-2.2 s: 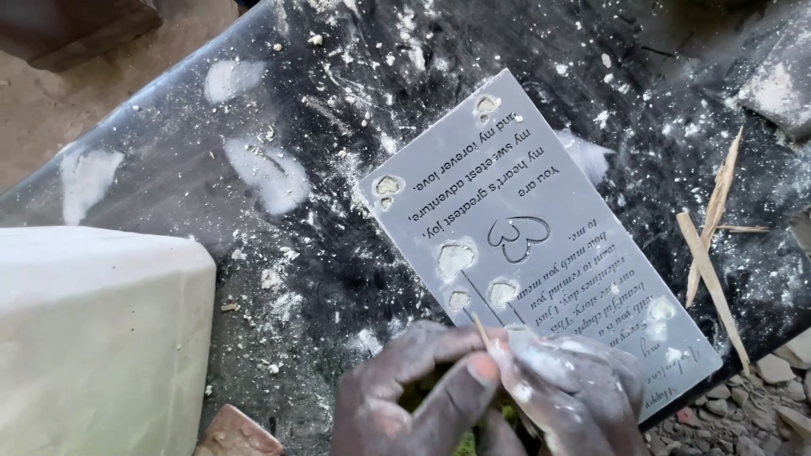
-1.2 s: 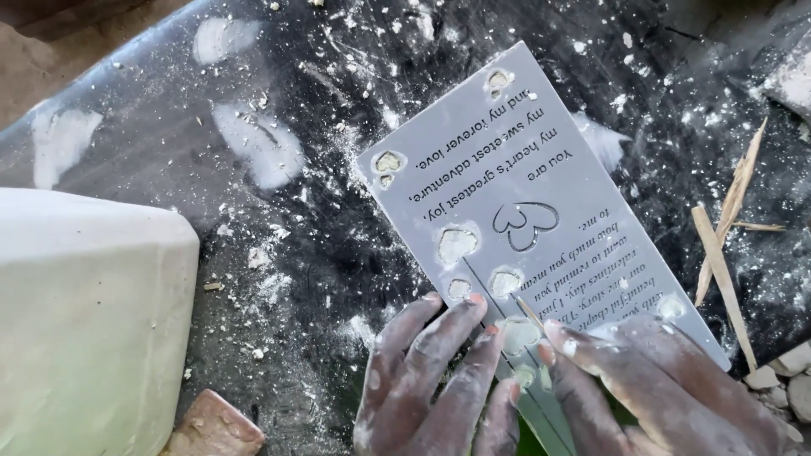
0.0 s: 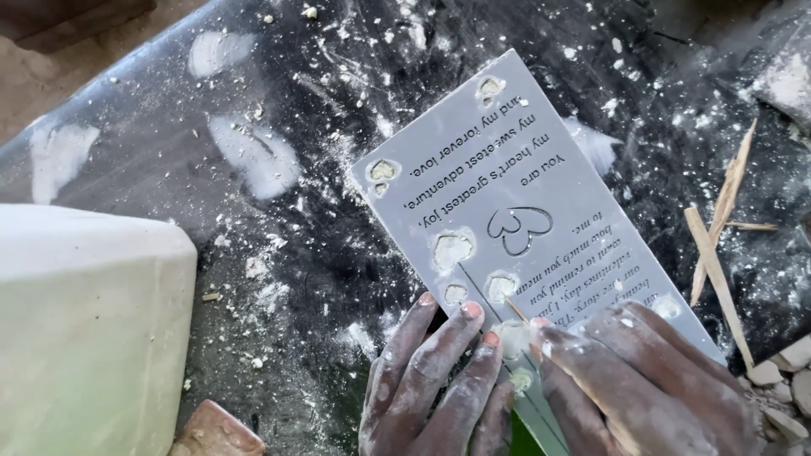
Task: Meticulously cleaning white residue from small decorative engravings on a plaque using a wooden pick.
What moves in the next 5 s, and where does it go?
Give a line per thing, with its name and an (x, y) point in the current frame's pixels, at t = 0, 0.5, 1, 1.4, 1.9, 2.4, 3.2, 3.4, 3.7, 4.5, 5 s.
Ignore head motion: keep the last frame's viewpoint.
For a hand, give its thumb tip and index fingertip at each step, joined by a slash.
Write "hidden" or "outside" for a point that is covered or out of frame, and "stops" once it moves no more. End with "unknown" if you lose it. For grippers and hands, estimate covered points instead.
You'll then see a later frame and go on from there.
thin wooden pick: (518, 312) (498, 347) (484, 308) (493, 298) (493, 301) (496, 295) hidden hidden hidden (517, 314) (516, 311)
left hand: (507, 378)/(500, 352) (491, 357)/(487, 359) (461, 327)/(466, 315) (464, 315)/(481, 287) (462, 308)/(485, 289) (462, 314)/(489, 280) (435, 303)/(490, 287) (452, 304)/(501, 273) (439, 326)/(495, 286) (514, 318)/(500, 297) (508, 315)/(503, 300)
right hand: (531, 384)/(546, 325) (528, 405)/(522, 367) (539, 334)/(536, 312) (602, 313)/(608, 259) (596, 302)/(604, 259) (592, 302)/(604, 259) (590, 299)/(600, 262) (591, 293)/(599, 260) (590, 292)/(600, 265) (597, 300)/(601, 273) (598, 304)/(601, 275)

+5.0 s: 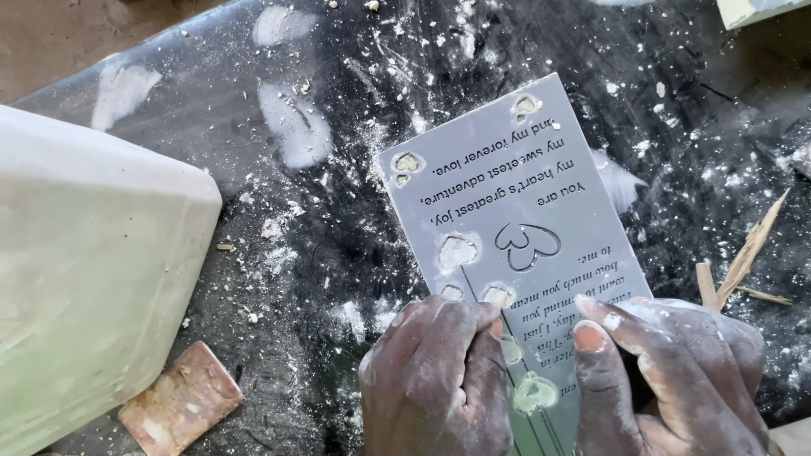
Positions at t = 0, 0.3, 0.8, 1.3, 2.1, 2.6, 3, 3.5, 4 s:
thin wooden pick: (504, 317) (497, 314) (485, 310) (473, 306) (478, 291) (489, 298) (498, 303) (510, 310) (493, 312)
left hand: (496, 319)/(494, 304) (473, 328)/(486, 304) (492, 301)/(523, 289) (445, 307)/(451, 303) (447, 314)/(466, 284) (478, 368)/(480, 404) (522, 429)/(525, 363) (428, 234)/(404, 141) (459, 154)/(435, 128)
right hand: (586, 329)/(594, 302) (583, 330)/(593, 302) (586, 323)/(593, 306) (584, 319)/(592, 298) (583, 321)/(595, 299) (551, 356)/(585, 405) (522, 439)/(467, 415) (528, 324)/(541, 321) (503, 331)/(518, 313)

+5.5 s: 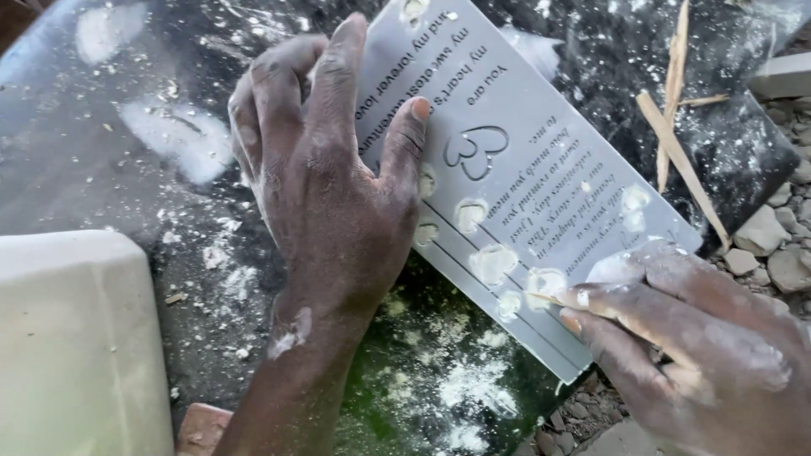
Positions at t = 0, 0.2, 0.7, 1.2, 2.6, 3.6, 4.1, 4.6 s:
thin wooden pick: (547, 299) (558, 306) (545, 314) (543, 314) (540, 308) (539, 295) (551, 294) (577, 291)
left hand: (424, 101)/(354, 26) (458, 124)/(416, 42) (458, 122)/(423, 52) (462, 120)/(424, 52) (463, 118)/(425, 47) (456, 123)/(420, 48) (458, 125)/(415, 46) (460, 120)/(423, 46)
right hand: (577, 332)/(586, 290) (582, 334)/(587, 301) (575, 397)/(554, 295) (558, 349)/(560, 304) (551, 385)/(548, 310) (548, 307)/(561, 307) (557, 312)/(574, 312) (584, 310)/(602, 304)

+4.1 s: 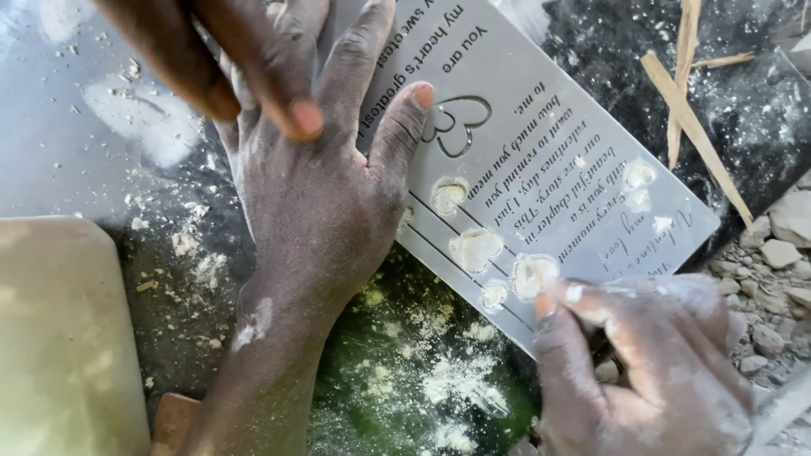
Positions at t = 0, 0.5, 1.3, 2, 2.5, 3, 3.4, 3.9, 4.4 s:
thin wooden pick: (539, 281) (569, 278) (569, 277) (560, 263) (551, 266) (560, 258) (542, 261) stops
right hand: (545, 301)/(563, 301) (577, 300)/(596, 292) (579, 271)/(595, 306) (573, 271)/(591, 260) (556, 285)/(572, 254) (571, 264)/(579, 258) (569, 274)/(573, 248) (552, 280)/(563, 244) (560, 272)/(578, 244)

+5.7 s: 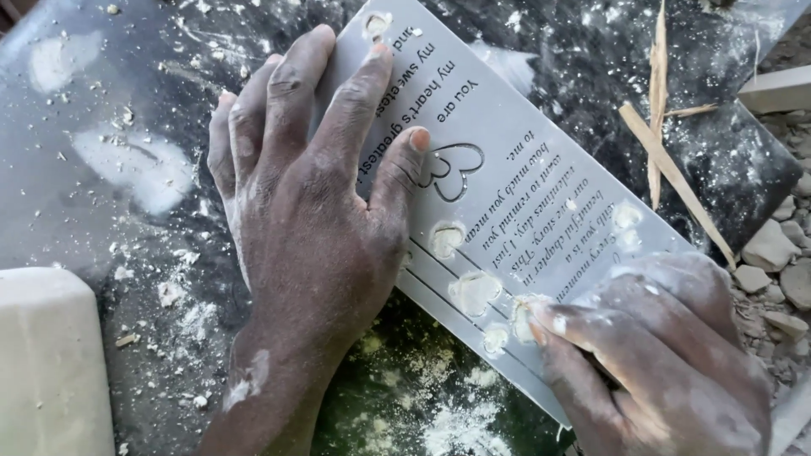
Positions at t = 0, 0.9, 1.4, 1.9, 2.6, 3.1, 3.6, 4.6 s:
thin wooden pick: (535, 313) (535, 306) (601, 300) (672, 294) (490, 165) hidden hidden (536, 326)
left hand: (423, 141)/(381, 53) (422, 140)/(378, 53) (428, 141)/(380, 53) (402, 122)/(370, 89) (491, 177)/(491, 187) (502, 245)/(535, 179) (483, 356)/(517, 336) (495, 341)/(515, 318)
right hand: (517, 310)/(551, 316) (530, 315)/(559, 309) (639, 324)/(610, 289) (630, 279)/(635, 266) (623, 184)/(605, 166) (660, 154)/(634, 170) (682, 151)/(663, 162) (662, 161)/(640, 171)

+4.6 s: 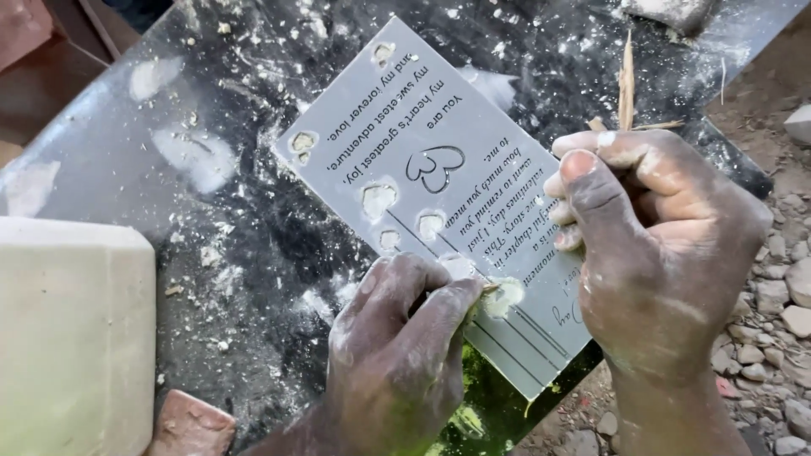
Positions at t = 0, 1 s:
left hand: (456, 300)/(471, 278) (480, 296)/(474, 310)

